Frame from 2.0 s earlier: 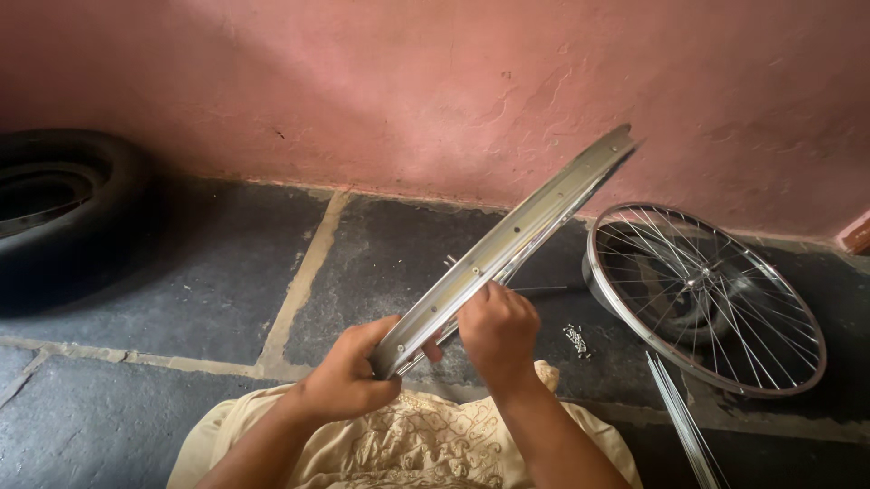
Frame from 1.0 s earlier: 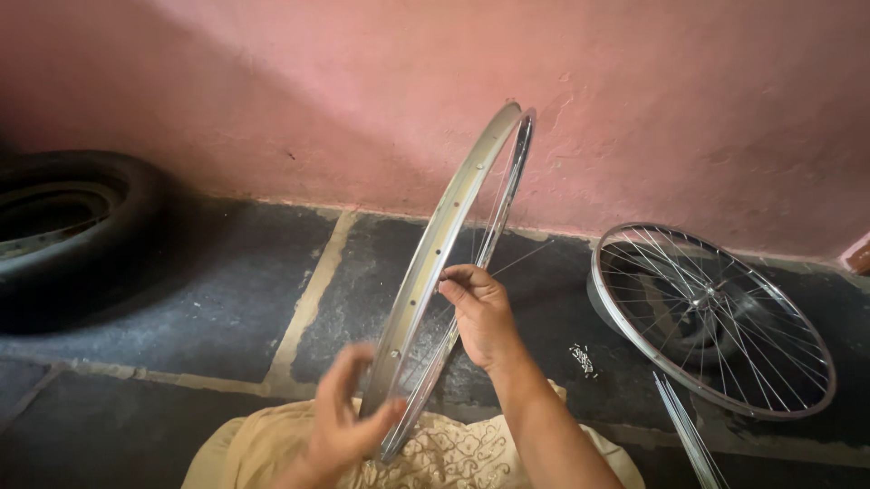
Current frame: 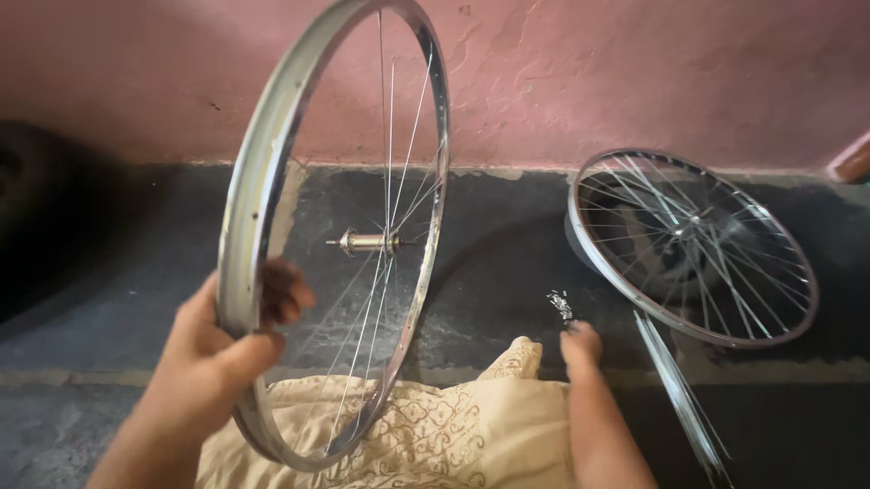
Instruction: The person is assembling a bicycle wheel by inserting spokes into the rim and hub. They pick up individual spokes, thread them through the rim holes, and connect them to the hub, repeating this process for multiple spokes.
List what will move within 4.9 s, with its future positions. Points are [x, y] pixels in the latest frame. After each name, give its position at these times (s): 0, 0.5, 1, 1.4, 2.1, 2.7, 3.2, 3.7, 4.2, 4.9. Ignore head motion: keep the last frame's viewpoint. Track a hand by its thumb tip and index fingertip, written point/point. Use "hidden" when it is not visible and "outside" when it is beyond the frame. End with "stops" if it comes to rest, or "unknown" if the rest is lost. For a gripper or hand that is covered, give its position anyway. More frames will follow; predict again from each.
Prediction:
partly laced silver bicycle wheel: [364, 242] [365, 215] [377, 218] [408, 231] [447, 245] [436, 247] [415, 250] [401, 262] [400, 264] [390, 266]
small metal spoke nipple: hidden hidden hidden hidden hidden hidden hidden [522, 392] [504, 375] hidden
left hand: [273, 345]/[293, 274] [253, 281]/[278, 213] [302, 314]/[326, 235] [433, 321]/[432, 280] [478, 324]/[495, 312] [467, 305]/[474, 309] [454, 331]/[462, 333] [456, 342]/[461, 343] [456, 330]/[463, 331] [456, 316]/[463, 309]
right hand: [560, 321]/[570, 311] [578, 317]/[577, 308] [569, 305]/[570, 304] [477, 417]/[470, 411] [443, 463]/[441, 452] [440, 465]/[435, 457] [441, 468]/[429, 454] [529, 408]/[534, 381] [515, 383]/[518, 368] [471, 341]/[459, 321]

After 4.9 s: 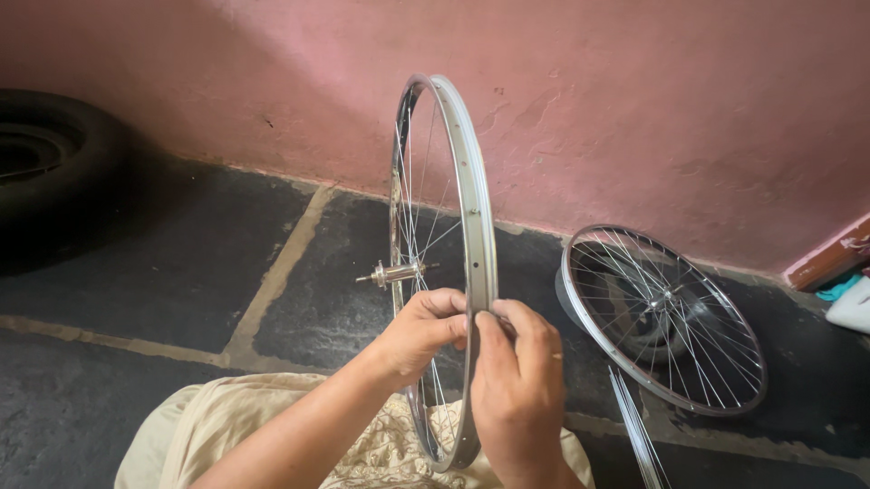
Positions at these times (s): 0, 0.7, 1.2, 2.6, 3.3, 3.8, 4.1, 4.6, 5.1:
left hand: [470, 322]/[475, 319] [466, 313]/[473, 313] [460, 310]/[472, 313] [462, 316]/[477, 316] [461, 322]/[473, 320] [457, 317]/[470, 323] [457, 335]/[470, 341] [462, 331]/[471, 331] [462, 326]/[477, 330]
right hand: [488, 334]/[485, 313] [476, 324]/[481, 309] [472, 322]/[476, 305] [477, 353]/[478, 326] [474, 395]/[493, 354] [478, 396]/[489, 359] [480, 417]/[491, 379] [476, 407]/[482, 369] [473, 404]/[479, 367]

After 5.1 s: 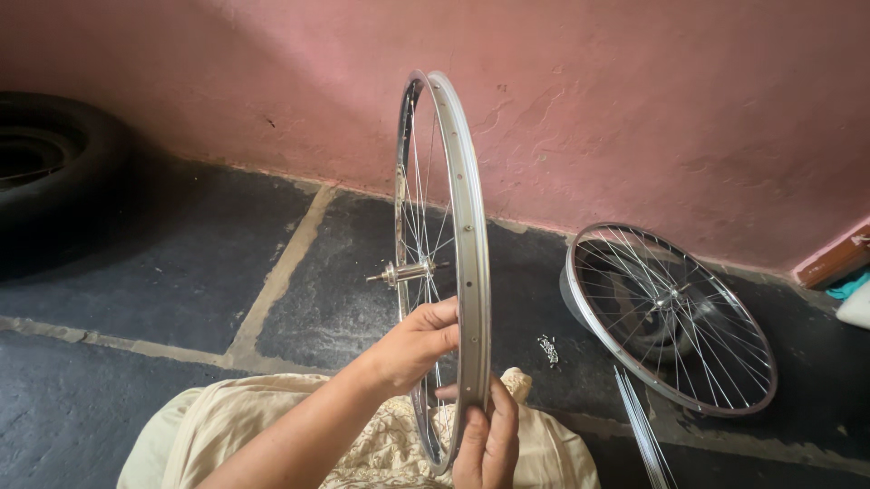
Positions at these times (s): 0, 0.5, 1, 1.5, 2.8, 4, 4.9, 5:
partly laced silver bicycle wheel: [435, 269] [415, 254] [408, 255] [401, 255] [405, 255] [423, 260] [424, 261] [414, 249]
left hand: [467, 330]/[482, 334] [429, 341]/[409, 274] [272, 330]/[314, 262] [278, 342]/[315, 272] [288, 346]/[325, 282] [306, 359]/[347, 286] [310, 341]/[352, 273] [308, 315]/[347, 250]
right hand: [479, 409]/[484, 371] [401, 417]/[398, 372] [473, 276]/[480, 268] [466, 262]/[477, 250] [465, 269]/[468, 265] [530, 268]/[554, 267] [436, 336]/[432, 324] [424, 337]/[415, 323]

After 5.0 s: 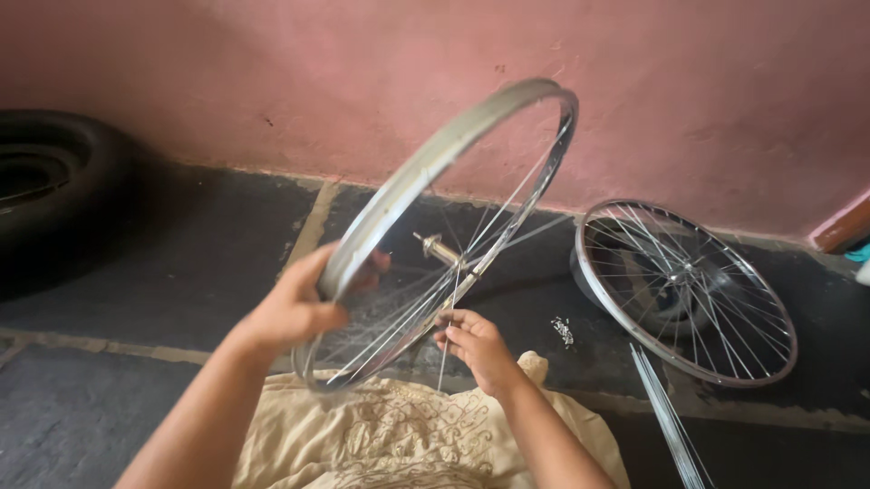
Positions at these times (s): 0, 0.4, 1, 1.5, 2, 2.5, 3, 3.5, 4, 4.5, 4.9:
left hand: [343, 319]/[374, 253] [331, 302]/[363, 233] [316, 337]/[349, 268] [322, 348]/[352, 280] [351, 352]/[374, 284] [361, 368]/[377, 304] [381, 338]/[369, 292] [363, 350]/[385, 299] [341, 299]/[365, 225] [327, 264]/[355, 200] [325, 272]/[359, 208]
right hand: [449, 329]/[439, 315] [475, 260]/[457, 261] [538, 230]/[563, 214] [502, 219]/[533, 189] [422, 253]/[401, 222] [425, 235]/[432, 219] [423, 254]/[430, 245] [449, 302]/[449, 288] [556, 346]/[571, 345] stops

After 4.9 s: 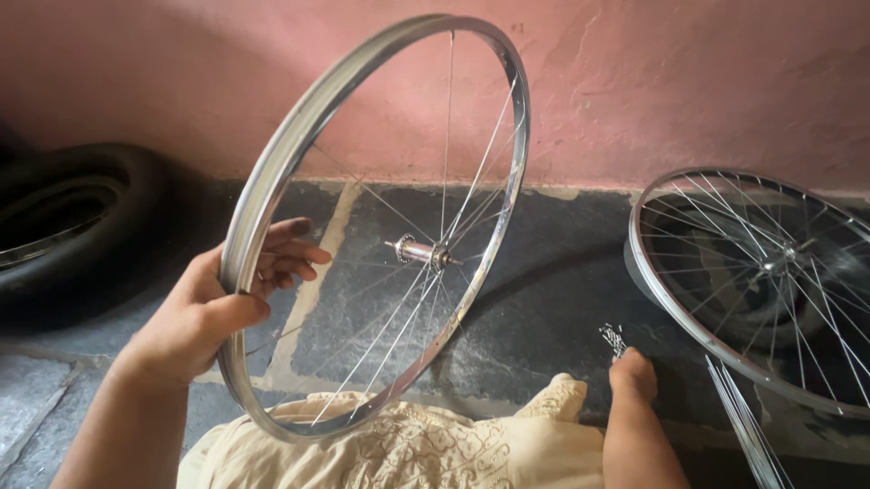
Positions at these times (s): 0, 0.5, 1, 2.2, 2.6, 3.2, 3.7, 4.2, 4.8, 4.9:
partly laced silver bicycle wheel: [405, 247] [404, 247] [401, 260] [447, 282] [427, 286] [418, 295] [403, 300] [378, 308] stops
left hand: [254, 316]/[305, 228] [254, 319]/[302, 232] [360, 357]/[375, 303] [470, 388]/[482, 400] [457, 403]/[472, 400] [473, 393]/[487, 390] [471, 379]/[488, 384] [449, 386]/[464, 387] [450, 389]/[471, 386] [435, 399]/[465, 385]
right hand: [609, 351]/[623, 352] [615, 347]/[626, 350] [547, 374]/[536, 375] outside outside [534, 444]/[528, 422] [487, 427]/[469, 405] [441, 429]/[431, 420] [440, 434]/[427, 426] [441, 446]/[425, 431]

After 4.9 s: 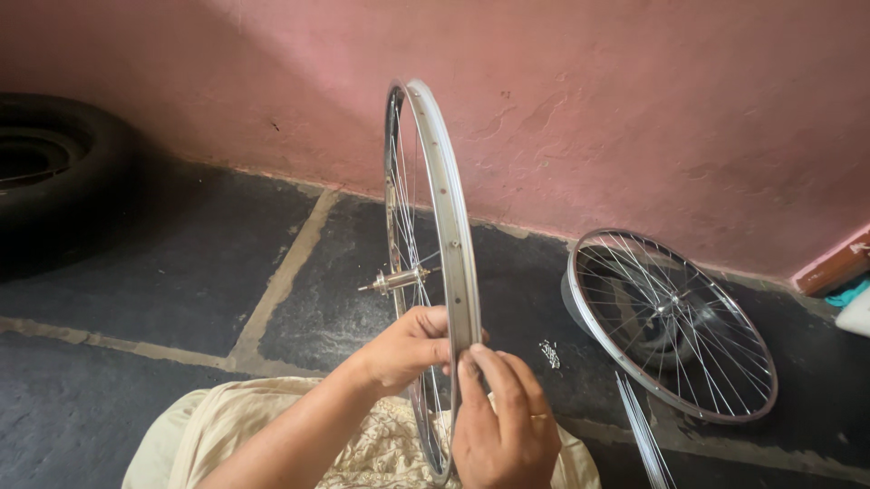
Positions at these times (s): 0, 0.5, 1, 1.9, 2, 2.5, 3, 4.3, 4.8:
partly laced silver bicycle wheel: [424, 276] [427, 277] [426, 276] [425, 276] [427, 274] [430, 272] [389, 252] [412, 246] [424, 256]
left hand: [456, 348]/[473, 344] [454, 350]/[472, 339] [458, 351]/[476, 347] [464, 347]/[480, 351] [467, 343]/[479, 355] [466, 332]/[479, 323] [336, 316]/[347, 263] [322, 335]/[351, 294] [338, 354]/[372, 307]
right hand: [469, 372]/[467, 355] [483, 385]/[473, 354] [483, 387]/[477, 353] [443, 434]/[498, 386] [443, 434]/[498, 388] [444, 421]/[490, 372] [385, 414]/[386, 358] [412, 254]/[405, 228] [430, 253]/[445, 261]

